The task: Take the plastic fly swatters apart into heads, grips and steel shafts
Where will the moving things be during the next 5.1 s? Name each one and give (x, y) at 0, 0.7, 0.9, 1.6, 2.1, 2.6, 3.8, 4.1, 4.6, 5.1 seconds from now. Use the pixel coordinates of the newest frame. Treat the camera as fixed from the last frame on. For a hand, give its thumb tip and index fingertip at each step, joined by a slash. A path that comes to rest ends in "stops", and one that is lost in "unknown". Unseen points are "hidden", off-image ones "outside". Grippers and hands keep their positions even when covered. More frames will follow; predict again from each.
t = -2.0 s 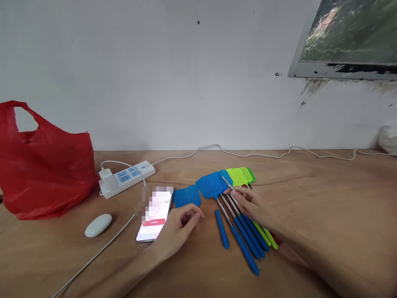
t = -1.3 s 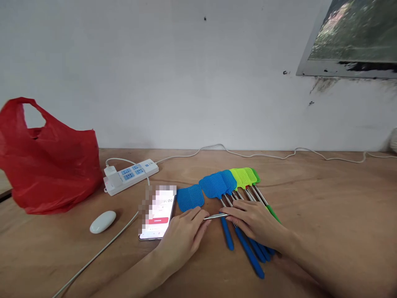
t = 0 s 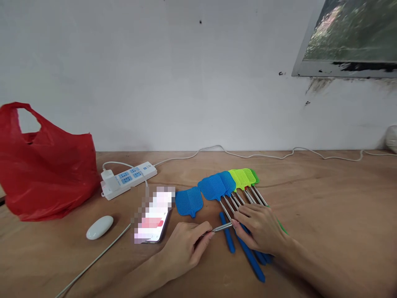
steel telescopic shaft: (226, 226) (223, 230) (223, 228) (222, 228) (224, 223) (233, 218) (234, 226) (226, 231) (229, 230) (223, 237)
left hand: (211, 235)/(207, 246) (213, 234)/(209, 242) (211, 234)/(208, 244) (213, 234)/(207, 245) (210, 230)/(204, 244) (209, 230)/(203, 244) (210, 235)/(210, 241) (213, 236)/(214, 240) (213, 238)/(213, 246) (213, 242)/(216, 246)
right hand: (234, 221)/(238, 229) (230, 220)/(236, 231) (233, 214)/(240, 226) (230, 216)/(238, 229) (236, 208)/(243, 221) (250, 200)/(260, 215) (245, 219)/(252, 228) (235, 230)/(236, 234) (244, 228)/(248, 232) (233, 236)/(231, 235)

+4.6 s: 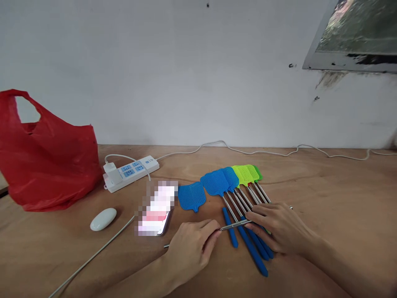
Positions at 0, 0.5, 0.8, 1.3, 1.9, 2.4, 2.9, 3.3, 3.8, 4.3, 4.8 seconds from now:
steel telescopic shaft: (233, 225) (227, 232) (233, 230) (235, 228) (235, 224) (230, 231) (227, 236) (227, 231) (227, 244) (225, 240) (224, 248)
left hand: (217, 232)/(216, 240) (216, 236)/(219, 240) (218, 234)/(221, 240) (218, 234)/(221, 242) (214, 232)/(213, 243) (207, 238)/(202, 253) (191, 247)/(187, 264) (193, 238)/(183, 252) (207, 246)/(198, 258) (186, 244)/(181, 261) (200, 252)/(198, 266)
right hand: (249, 224)/(251, 227) (237, 231)/(234, 230) (248, 229)/(240, 226) (251, 228)/(244, 224) (256, 220)/(261, 222) (263, 220)/(268, 226) (262, 223)/(270, 229) (262, 220)/(266, 230) (244, 238)/(247, 245) (251, 238)/(259, 241) (239, 251)/(240, 258)

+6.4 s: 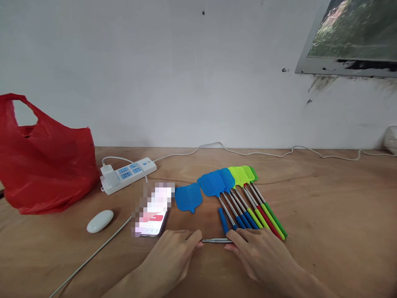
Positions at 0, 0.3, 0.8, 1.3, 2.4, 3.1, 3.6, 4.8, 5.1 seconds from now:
steel telescopic shaft: (217, 241) (226, 217) (242, 203) (242, 199) (229, 225) (240, 242) stops
blue fly swatter head: (210, 185) (210, 185) (210, 185) (210, 185) (210, 185) (210, 185) (211, 186) (198, 165) (198, 176)
steel telescopic shaft: (226, 210) (226, 210) (226, 210) (226, 210) (226, 210) (226, 210) (228, 213) (229, 186) (232, 192)
blue plastic grip: (235, 228) (235, 228) (235, 228) (235, 228) (235, 228) (235, 228) (251, 253) (251, 203) (250, 208)
left hand: (194, 243)/(194, 256) (199, 232)/(198, 231) (199, 216)/(202, 217) (212, 234)/(211, 233) (184, 209)/(186, 211) (194, 218)/(195, 224) (196, 222)/(198, 227) (193, 217)/(202, 217) (179, 199)/(190, 181)
right hand: (230, 243)/(230, 246) (233, 224)/(230, 229) (233, 190)/(231, 200) (236, 189)/(233, 198) (223, 220)/(222, 220) (236, 224)/(245, 230) (233, 227)/(245, 234) (242, 196)/(234, 189) (239, 201)/(237, 204)

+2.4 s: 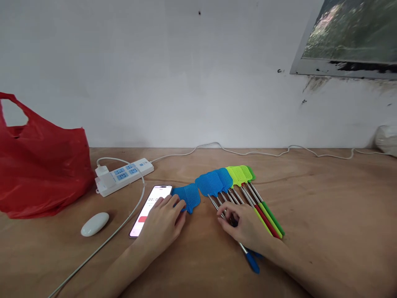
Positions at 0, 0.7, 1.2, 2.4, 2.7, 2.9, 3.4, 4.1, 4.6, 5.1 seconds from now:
steel telescopic shaft: (227, 224) (239, 241) stops
blue fly swatter head: (208, 185) (208, 185) (209, 186) (196, 165) (196, 176) (191, 204) (189, 205) (192, 207) (180, 190) (186, 207)
steel telescopic shaft: (220, 203) (220, 203) (227, 212) (227, 185) (230, 191) (230, 204) (228, 208) (223, 212) (230, 201) (229, 203)
blue plastic grip: (251, 261) (251, 261) (251, 252) (251, 201) (249, 207) (248, 211) (279, 211) (280, 219) (286, 225) (284, 229)
left hand: (182, 209)/(184, 212) (192, 219)/(193, 225) (195, 222)/(196, 228) (191, 217)/(200, 217) (177, 200)/(188, 181) (177, 205)/(193, 195) (189, 197)/(181, 211) (193, 197)/(193, 201) (175, 187)/(172, 184) (166, 199)/(182, 193)
right hand: (222, 219)/(220, 219) (235, 224)/(244, 229) (231, 227)/(244, 233) (239, 196)/(232, 189) (237, 200)/(235, 204) (235, 207)/(242, 214) (227, 211)/(230, 214) (224, 213)/(222, 215) (233, 201)/(233, 207) (233, 204)/(234, 211)

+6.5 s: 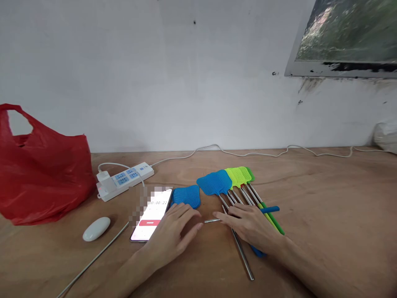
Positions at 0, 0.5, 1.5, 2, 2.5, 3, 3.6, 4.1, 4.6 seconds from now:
steel telescopic shaft: (217, 220) (215, 215) (220, 224) (208, 207) (216, 212) (230, 189) (227, 192) (225, 195) (221, 215)
blue plastic grip: (267, 210) (241, 216) (254, 210) (247, 215) (216, 201) (218, 215) hidden hidden hidden
left hand: (200, 222)/(201, 220) (192, 219)/(193, 229) (199, 231)/(191, 245) (188, 222)/(187, 232) (198, 223)/(198, 231) (199, 216)/(204, 207) (179, 220)/(186, 210) (187, 214)/(184, 217) (208, 220)/(208, 215)
right hand: (226, 219)/(215, 215) (234, 213)/(234, 214) (252, 209)/(247, 215) (241, 189)/(239, 202) (233, 206)/(225, 190) (235, 198)/(241, 209) (234, 201)/(246, 213) (233, 203)/(244, 214) (229, 216)/(235, 224)

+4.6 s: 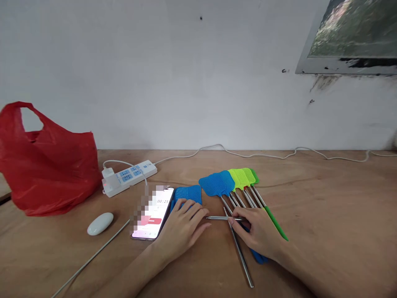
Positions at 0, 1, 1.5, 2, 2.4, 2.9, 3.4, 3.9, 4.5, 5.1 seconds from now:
steel telescopic shaft: (222, 218) (218, 232) (220, 241) (218, 243) (220, 246) (225, 236) (220, 253) (217, 246) (213, 247) (216, 251)
left hand: (208, 221)/(208, 216) (200, 232)/(204, 239) (203, 241)/(207, 250) (193, 240)/(196, 257) (186, 247)/(194, 263) (181, 237)/(189, 246) (200, 247)/(202, 266) (211, 252)/(215, 250) (200, 244)/(199, 257) (192, 250)/(201, 264)
right hand: (229, 219)/(236, 227) (231, 233)/(234, 240) (230, 244)/(234, 252) (234, 244)/(239, 255) (236, 245)/(251, 262) (254, 238)/(257, 249) (238, 252)/(239, 263) (241, 246)/(241, 255) (250, 246)/(259, 263) (246, 248)/(244, 257)

